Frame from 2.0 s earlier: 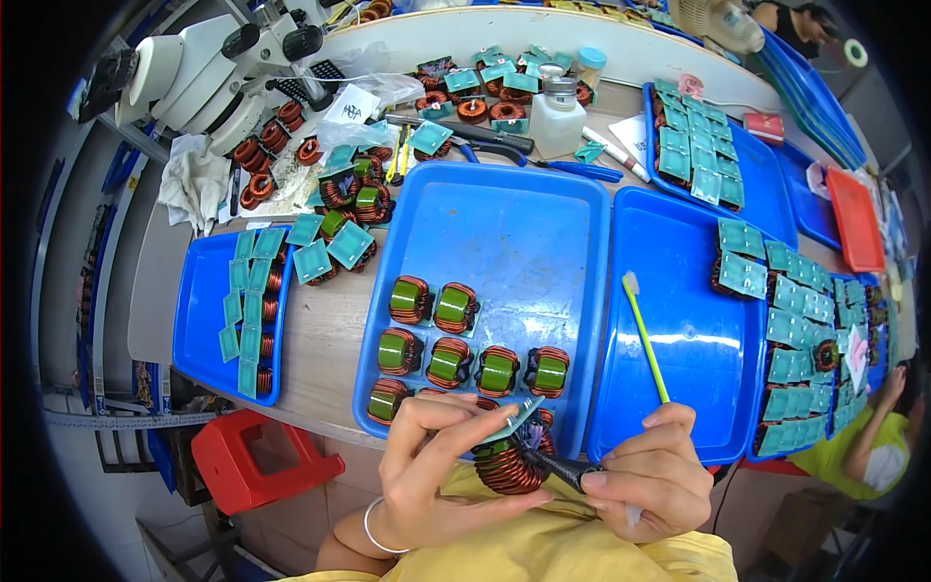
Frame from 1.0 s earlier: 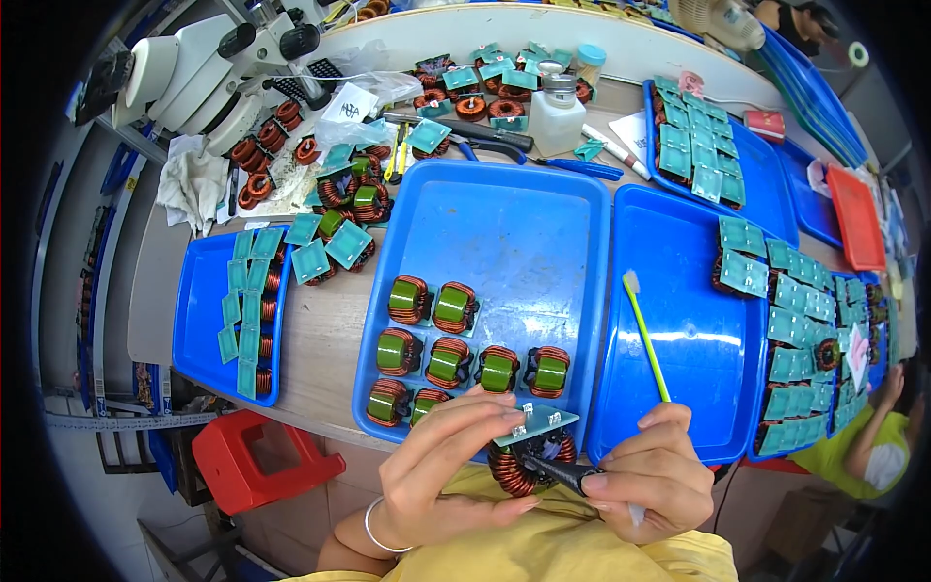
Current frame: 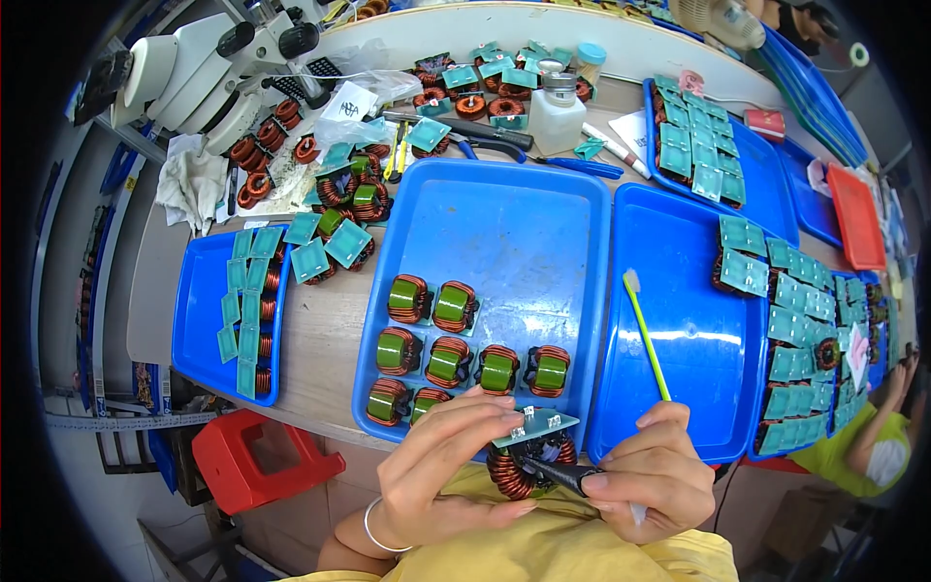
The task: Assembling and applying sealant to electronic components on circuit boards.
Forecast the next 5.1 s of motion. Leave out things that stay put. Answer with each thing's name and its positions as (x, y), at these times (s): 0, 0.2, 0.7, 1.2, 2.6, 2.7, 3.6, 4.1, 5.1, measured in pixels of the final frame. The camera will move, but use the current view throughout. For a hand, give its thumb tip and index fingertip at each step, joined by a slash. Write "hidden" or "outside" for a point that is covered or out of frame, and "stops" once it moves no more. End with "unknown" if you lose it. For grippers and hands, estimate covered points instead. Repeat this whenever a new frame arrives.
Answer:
black cone-shaped sealant bag: (576, 477) (576, 478) (578, 479) (563, 508) (628, 396) (632, 400) (658, 356) (595, 373) (633, 390)
copper coil inductor on teal board: (529, 455) (529, 456) (531, 456) (530, 451) (538, 471) (539, 471) (504, 438) (520, 448) (533, 472)
left hand: (541, 499)/(504, 418) (542, 498)/(506, 417) (537, 493)/(511, 418) (533, 489)/(510, 412) (533, 532)/(513, 412) (531, 535)/(518, 410) (521, 488)/(489, 377) (522, 501)/(501, 395) (527, 527)/(508, 430)
right hand: (572, 490)/(581, 479) (570, 491)/(582, 478) (573, 493)/(585, 481) (558, 510)/(569, 496) (547, 506)/(645, 385) (544, 503)/(653, 392) (562, 501)/(670, 347) (530, 501)/(600, 370) (540, 526)/(631, 392)

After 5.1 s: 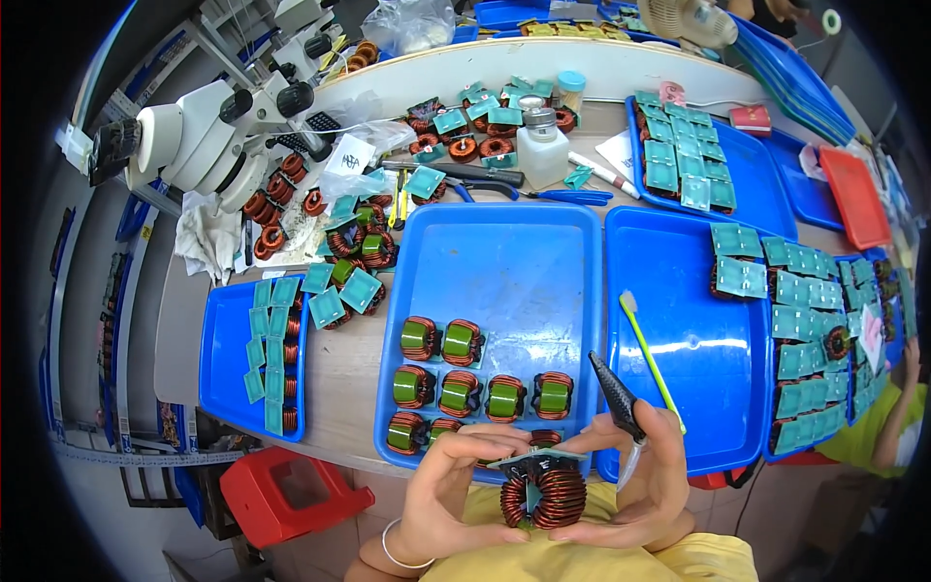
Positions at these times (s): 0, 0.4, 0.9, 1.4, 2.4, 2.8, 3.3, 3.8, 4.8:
black cone-shaped sealant bag: (621, 406) (626, 415) (632, 404) (612, 344) (668, 304) (657, 305) (652, 349) (699, 355) (694, 359)
copper coil inductor on teal board: (543, 489) (545, 491) (550, 489) (554, 446) (541, 456) (541, 456) (541, 456) hidden hidden
copper coil inductor on teal board: (362, 292) (362, 292) (362, 292) (362, 292) (362, 292) (358, 300) (584, 403) (632, 394) (648, 384)
left hand: (532, 538)/(507, 449) (536, 534)/(507, 454) (538, 541)/(511, 447) (546, 479)/(562, 438) (388, 310)/(353, 271) (376, 316)/(341, 293) (569, 434)/(571, 368) (597, 452)/(614, 361) (590, 454)/(601, 355)
right hand: (544, 536)/(617, 409) (540, 531)/(638, 403) (545, 525)/(633, 398) (547, 475)/(623, 340) (637, 375)/(677, 294) (625, 378)/(668, 299) (572, 451)/(667, 340) (603, 456)/(718, 341) (585, 457)/(722, 341)

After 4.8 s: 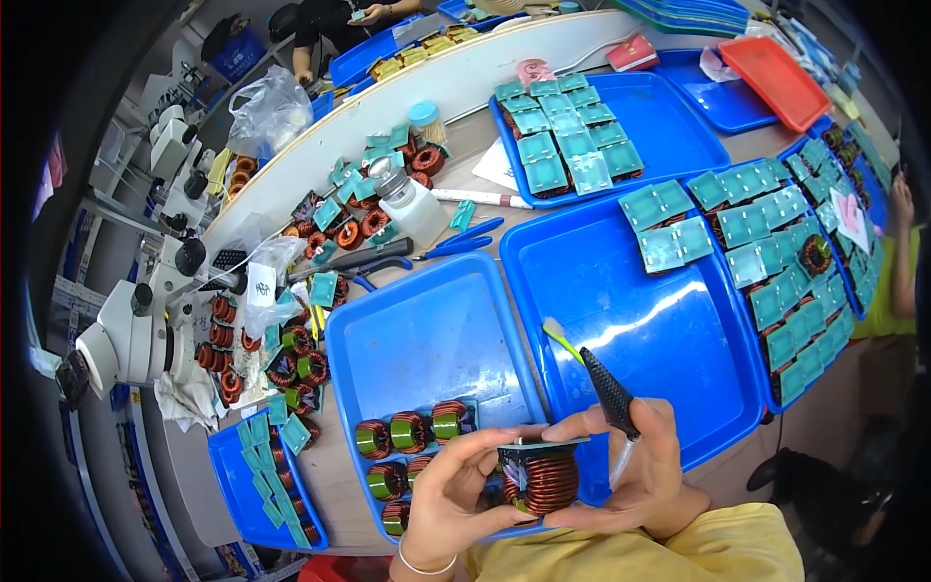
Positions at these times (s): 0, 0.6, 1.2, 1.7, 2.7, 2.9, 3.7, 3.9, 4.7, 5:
black cone-shaped sealant bag: (615, 403) (594, 493) (569, 494) (560, 489) (565, 486) stops
copper coil inductor on teal board: (540, 474) (520, 482) (514, 477) (504, 471) (514, 465) (517, 467) (521, 474) (522, 475) (516, 477) (515, 478)
left hand: (535, 521)/(510, 431) (540, 517)/(492, 447) (542, 507)/(488, 458) (534, 494)/(477, 460) (545, 501)/(483, 455) stops
right hand: (538, 520)/(628, 393) (577, 528)/(607, 483) (567, 510)/(572, 492) (562, 504)/(565, 487) (570, 499)/(574, 484) stops

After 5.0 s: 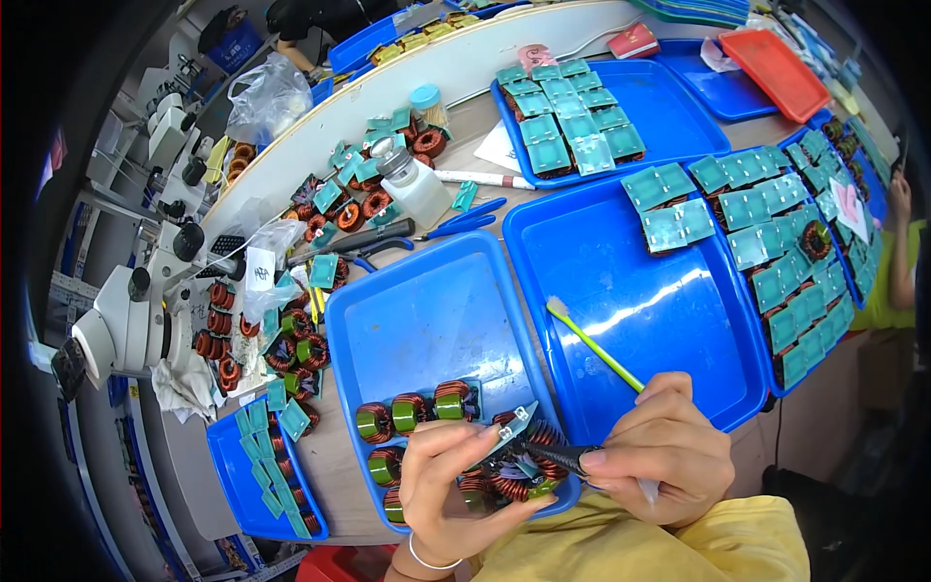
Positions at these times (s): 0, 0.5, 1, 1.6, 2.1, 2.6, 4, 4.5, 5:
black cone-shaped sealant bag: (575, 458) (573, 454) (610, 356) (580, 362) (570, 378) (591, 383) (626, 288) stops
copper coil inductor on teal board: (525, 454) (527, 455) (540, 462) (532, 467) (517, 469) (521, 470) (501, 405) (504, 378) (498, 386)
left hand: (548, 486)/(489, 435) (548, 483)/(495, 435) (552, 508)/(500, 429) (571, 513)/(508, 422) (557, 522)/(477, 429) (545, 515)/(473, 418) (502, 437)/(475, 385) (500, 401)/(490, 353) (378, 359)/(349, 317)
right hand: (583, 473)/(584, 455) (580, 471)/(580, 454) (574, 493)/(628, 356) (549, 524)/(584, 362) (549, 512)/(573, 377) (543, 506)/(594, 385) (568, 439)/(628, 282) (601, 392)/(630, 281) (609, 383)/(635, 281)

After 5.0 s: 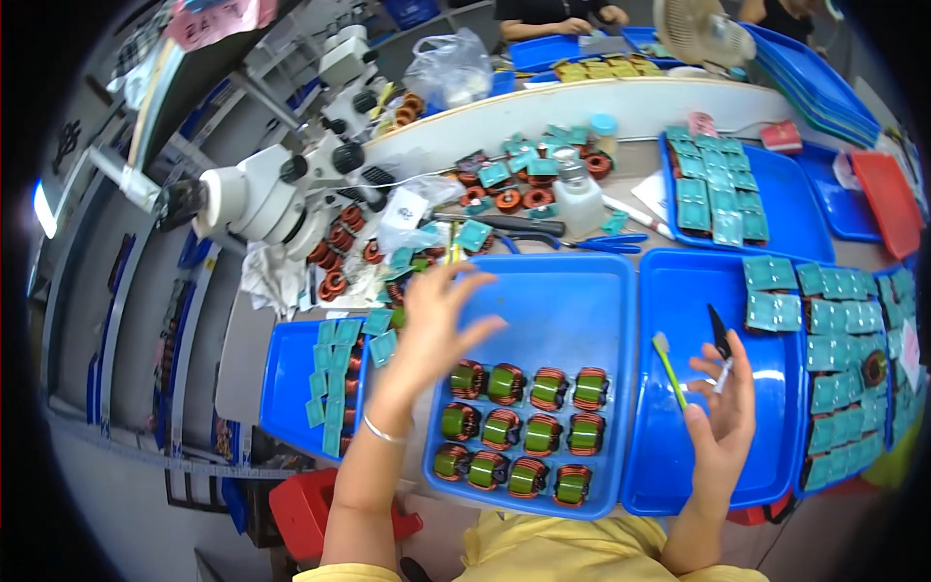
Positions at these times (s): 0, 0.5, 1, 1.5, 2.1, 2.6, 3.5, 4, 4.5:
black cone-shaped sealant bag: (722, 340) (703, 338) (687, 352) (683, 370) (691, 378) (693, 389) (682, 415) (685, 386) (639, 458)
copper coil inductor on teal board: (384, 348) (384, 351) (425, 375) (613, 428) (608, 434) (607, 451) (611, 459) (612, 456) (596, 440)
left hand: (497, 326)/(489, 280) (404, 363)/(378, 336) (421, 375)/(414, 357) (606, 472)/(603, 387) (595, 475)/(590, 389) (592, 493)/(600, 395) (585, 502)/(602, 411) (580, 505)/(592, 405) (602, 482)/(590, 401)
right hand: (685, 408)/(730, 335) (673, 409)/(715, 333) (652, 425)/(697, 345) (609, 468)/(694, 365) (608, 477)/(697, 373) (605, 486)/(692, 387) (584, 501)/(666, 417) (591, 488)/(679, 392) (626, 478)/(643, 451)

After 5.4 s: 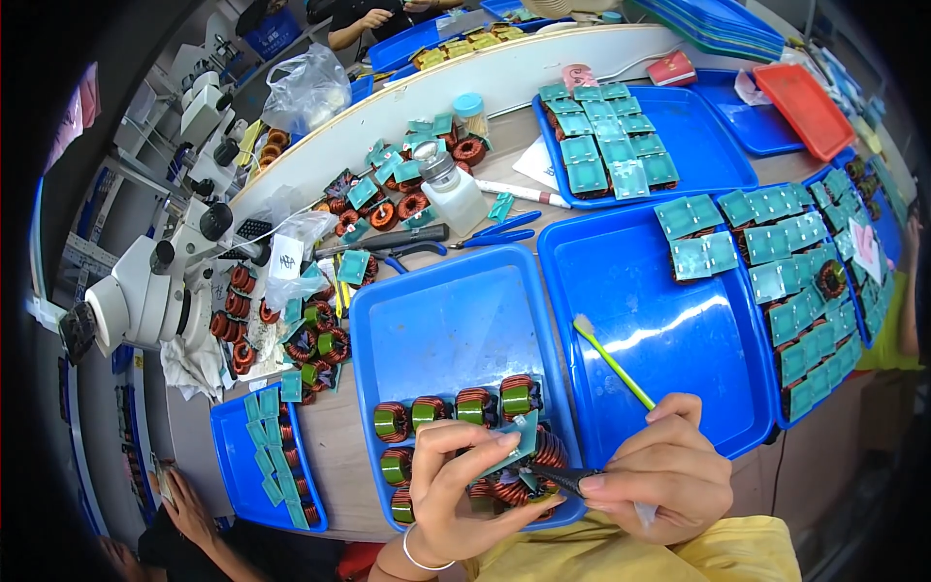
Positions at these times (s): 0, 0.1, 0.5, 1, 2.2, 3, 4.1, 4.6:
black cone-shaped sealant bag: (576, 480) (577, 476) (578, 470) (578, 470) (577, 467) (577, 469) (567, 468) (590, 376)
right hand: (582, 496)/(586, 479) (584, 492)/(584, 473) (580, 487)/(587, 473) (583, 483)/(587, 465) (581, 484)/(584, 466) (582, 485)/(583, 467) (572, 493)/(569, 472) (557, 508)/(598, 372)

